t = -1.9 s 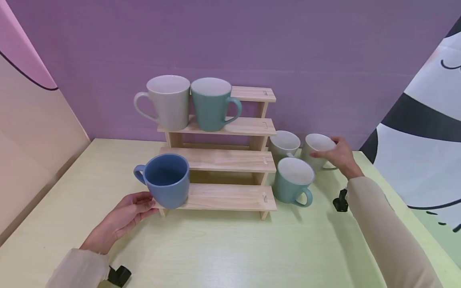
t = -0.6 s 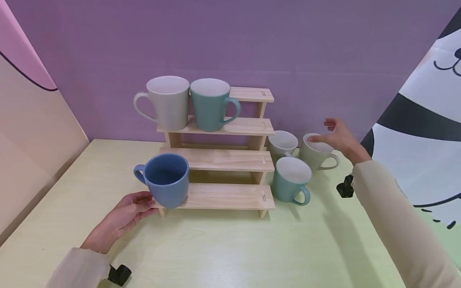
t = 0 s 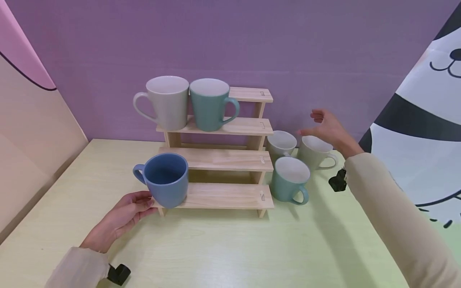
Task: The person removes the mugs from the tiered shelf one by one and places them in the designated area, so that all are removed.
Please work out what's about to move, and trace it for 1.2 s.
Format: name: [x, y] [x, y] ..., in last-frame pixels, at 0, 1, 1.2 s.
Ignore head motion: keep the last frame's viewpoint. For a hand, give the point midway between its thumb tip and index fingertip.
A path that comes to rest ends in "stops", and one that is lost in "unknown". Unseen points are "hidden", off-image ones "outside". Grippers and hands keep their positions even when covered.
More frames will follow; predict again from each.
right hand: [310, 121] [289, 113] [284, 112]

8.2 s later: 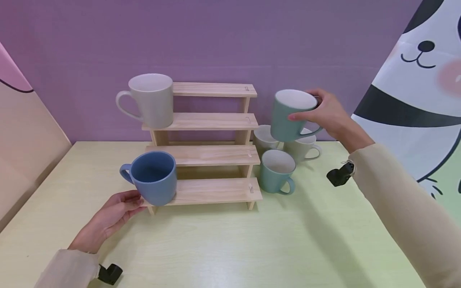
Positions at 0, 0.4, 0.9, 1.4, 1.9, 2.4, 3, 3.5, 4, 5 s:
teal mug with white interior: [292, 116] [303, 119] [314, 129] [317, 139] [316, 148] [315, 155] [314, 162] [312, 166] stops
right hand: [300, 108] [312, 112] [322, 122] [326, 133] [326, 142] [325, 148] [322, 156] [321, 160] stops

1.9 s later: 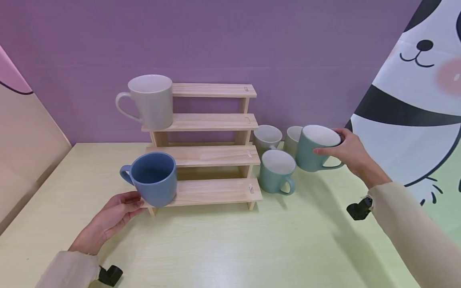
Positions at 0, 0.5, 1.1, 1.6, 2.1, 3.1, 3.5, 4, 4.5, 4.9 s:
teal mug with white interior: [316, 148] [315, 155] [314, 162] [312, 166] [312, 168] [311, 168] stops
right hand: [325, 141] [325, 148] [321, 155] [321, 159] [321, 163] [321, 163] [321, 160] [316, 146] [300, 134] [286, 124]

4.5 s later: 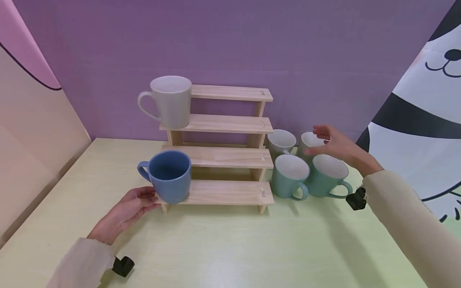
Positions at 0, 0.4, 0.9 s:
right hand: [314, 139] [301, 129] [282, 120]

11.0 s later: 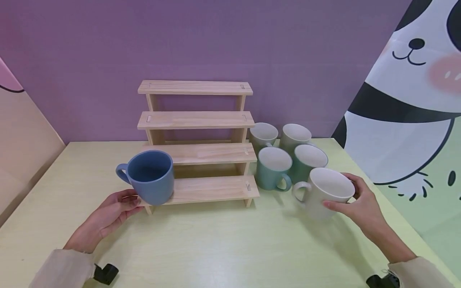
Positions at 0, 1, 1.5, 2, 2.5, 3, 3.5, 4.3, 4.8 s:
large white mug: [326, 193] [330, 190] [329, 194] [331, 196] [338, 198] stops
right hand: [339, 186] [340, 183] [339, 188] [342, 191] [347, 193] [347, 194] [350, 191] [342, 174] [327, 165]

